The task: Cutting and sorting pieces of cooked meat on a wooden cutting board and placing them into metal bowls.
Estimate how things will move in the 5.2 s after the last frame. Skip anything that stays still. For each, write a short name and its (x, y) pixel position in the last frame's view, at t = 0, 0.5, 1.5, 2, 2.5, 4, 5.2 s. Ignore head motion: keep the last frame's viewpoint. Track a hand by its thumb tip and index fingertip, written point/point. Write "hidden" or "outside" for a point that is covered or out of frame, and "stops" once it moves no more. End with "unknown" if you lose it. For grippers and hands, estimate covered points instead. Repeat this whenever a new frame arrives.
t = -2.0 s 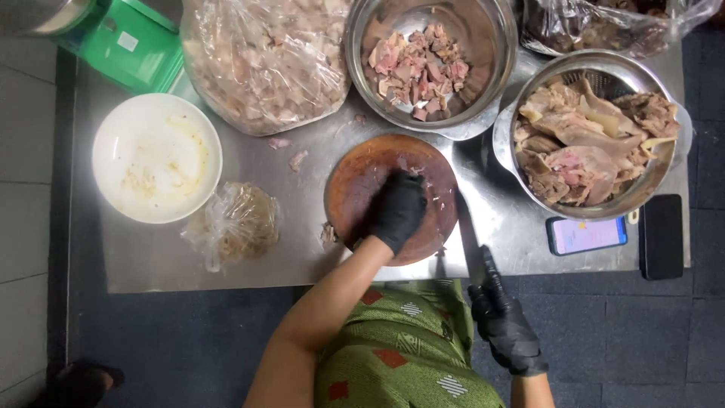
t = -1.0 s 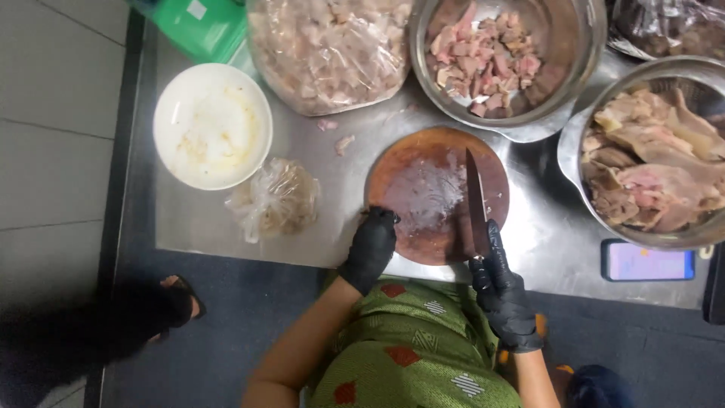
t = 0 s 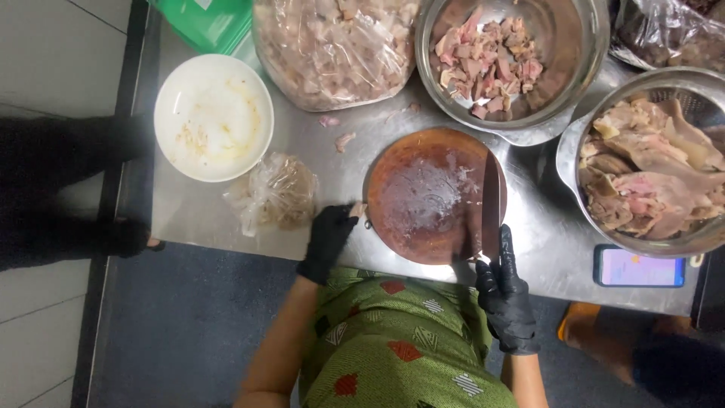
kitchen knife with black handle: (492, 221) (492, 228) (483, 221) (459, 208) (446, 203) (460, 200) (437, 218)
small brownish meat scrap: (357, 211) (450, 186) hidden hidden hidden hidden hidden
left hand: (363, 204)/(364, 222) (440, 192)/(444, 182) (494, 75)/(491, 76) (485, 29)/(506, 6) (487, 65)/(493, 62) (534, 33)/(520, 16) (425, 192)/(419, 181)
right hand: (480, 272)/(507, 232) (483, 275)/(497, 244) (482, 255)/(478, 226) (457, 249)/(455, 233) (456, 244)/(453, 225) (469, 230)/(466, 217) (431, 287)/(440, 256)

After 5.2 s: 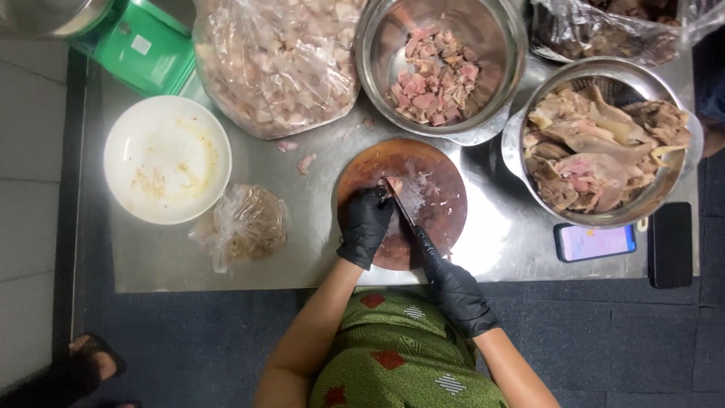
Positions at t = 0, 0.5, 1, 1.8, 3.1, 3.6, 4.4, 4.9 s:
kitchen knife with black handle: (410, 223) (399, 199) (415, 222) (422, 203) (417, 190) (436, 214) (424, 225) (410, 178)
large slab of cooked meat: (590, 177) (590, 177) (590, 177) (590, 177) (599, 164) (612, 120) (399, 214) (396, 218)
left hand: (394, 200)/(387, 190) (393, 200)/(391, 191) (380, 186)/(372, 161) (429, 100)/(427, 87) (588, 168)/(607, 148) (587, 135)/(575, 127) (408, 183)/(409, 179) (406, 189)/(404, 177)
right hand: (415, 291)/(419, 259) (414, 247)/(406, 212) (430, 263)/(424, 250) (423, 242)/(423, 223) (423, 241)/(419, 229) (430, 231)/(437, 207) (425, 271)/(439, 239) (412, 233)/(423, 198)

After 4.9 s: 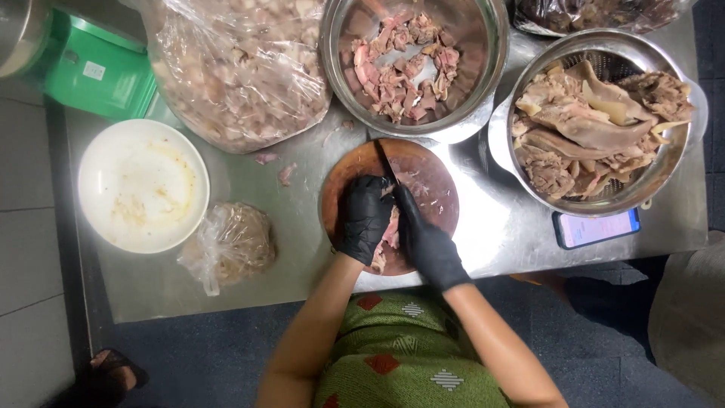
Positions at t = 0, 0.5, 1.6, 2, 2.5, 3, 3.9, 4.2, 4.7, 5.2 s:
kitchen knife with black handle: (397, 185) (416, 230) (418, 231) (388, 190) (416, 239) (373, 189) (371, 199) (395, 218) (405, 235) (378, 215)
large slab of cooked meat: (386, 227) (383, 227) (384, 221) (383, 220) (375, 217) (374, 219) (369, 222) stops
left hand: (395, 194)/(391, 182) (386, 198)/(375, 191) (380, 228)/(367, 199) (378, 232)/(371, 200) (364, 226)/(374, 208) (363, 228)/(373, 215) (361, 227)/(370, 218) (362, 230)/(360, 212) (358, 225)/(350, 204) (357, 229)/(356, 207)
right hand: (403, 242)/(412, 204) (423, 288)/(429, 264) (440, 293)/(438, 262) (410, 246)/(402, 209) (439, 291)/(434, 250) (393, 237)/(380, 195) (398, 253)/(388, 223) (423, 283)/(408, 241) (439, 295)/(436, 265) (401, 267)/(386, 228)

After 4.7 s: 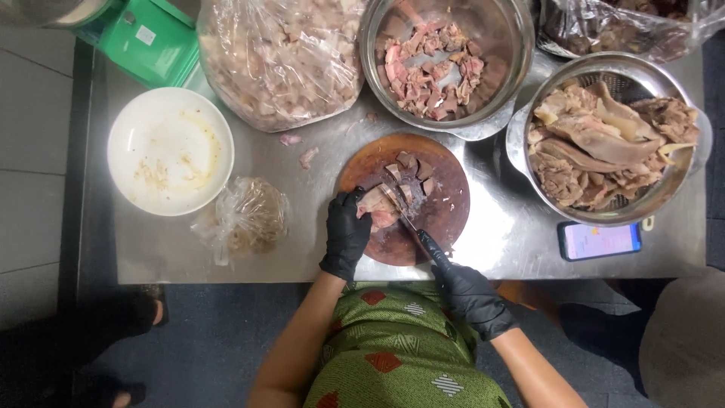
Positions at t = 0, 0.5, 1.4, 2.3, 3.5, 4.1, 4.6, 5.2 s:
kitchen knife with black handle: (412, 228) (391, 200) (399, 225) (439, 211) (405, 228) (398, 212) (413, 227) (479, 239)
large slab of cooked meat: (377, 209) (376, 202) (372, 206) (368, 223) (373, 227) stops
left hand: (368, 212)/(363, 190) (366, 217)/(368, 195) (367, 214)/(362, 194) (364, 218)/(357, 188) (380, 194)/(376, 183) (370, 192)/(362, 199) (381, 193)/(374, 185) (412, 179)/(402, 131)
right hand: (440, 288)/(439, 260) (408, 252)/(398, 213) (416, 284)/(415, 257) (441, 247)/(445, 203) (419, 288)/(420, 263) (410, 266)/(411, 231) (422, 270)/(426, 236) (470, 278)/(484, 244)

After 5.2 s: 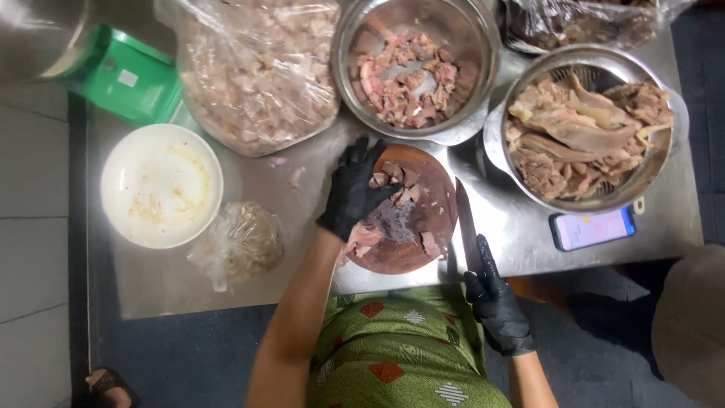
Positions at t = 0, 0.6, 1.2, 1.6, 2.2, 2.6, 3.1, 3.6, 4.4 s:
kitchen knife with black handle: (471, 240) (453, 229) (408, 201) (402, 178) (437, 203) (418, 217) (393, 235) (363, 195) (442, 228)
large slab of cooked meat: (361, 239) (361, 239) (361, 239) (361, 239) (357, 238) (361, 214) (368, 214) (361, 214) (375, 241)
bunch of gray-brown meat slices: (397, 181) (400, 186) (395, 188) (383, 161) (408, 52) hidden hidden hidden hidden
left hand: (398, 188)/(383, 142) (403, 203)/(397, 174) (404, 204)/(382, 165) (393, 152)/(384, 136) (363, 252)/(340, 237) (360, 211)/(356, 199) (369, 217)/(358, 200) (368, 216)/(361, 199) (378, 194)/(378, 170)
right hand: (466, 280)/(476, 245) (449, 264)/(462, 219) (405, 244)/(409, 204) (408, 228)/(410, 200) (447, 250)/(451, 217) (423, 265)/(424, 255) (410, 285)/(409, 259) (372, 237)/(370, 195) (451, 267)/(452, 218)

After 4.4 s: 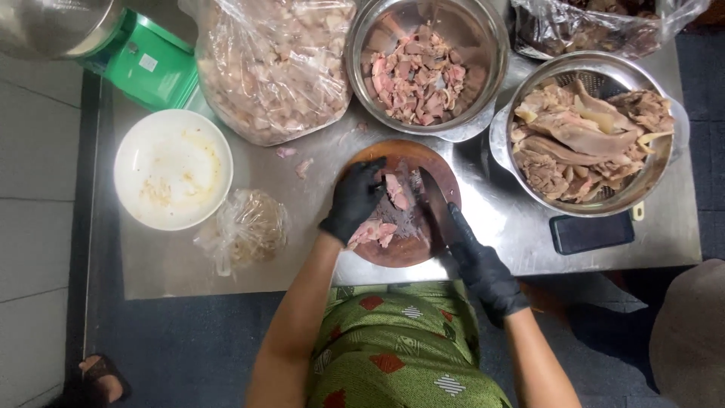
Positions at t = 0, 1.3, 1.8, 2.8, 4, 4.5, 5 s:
kitchen knife with black handle: (445, 221) (413, 218) (394, 214) (455, 212) (432, 208) (395, 229) (361, 176)
large slab of cooked meat: (373, 233) (373, 233) (373, 233) (373, 233) (376, 209) (366, 200) (367, 222)
left hand: (384, 186)/(385, 164) (376, 181)/(369, 176) (373, 181)/(374, 182) (427, 201)/(417, 172) (373, 208)/(367, 189) (365, 206)/(353, 183) (371, 231)/(368, 204)
right hand: (452, 260)/(456, 212) (431, 268)/(430, 236) (413, 259)/(403, 219) (458, 233)/(467, 190) (433, 255)/(438, 223) (401, 285)/(406, 242) (368, 222)/(366, 173)

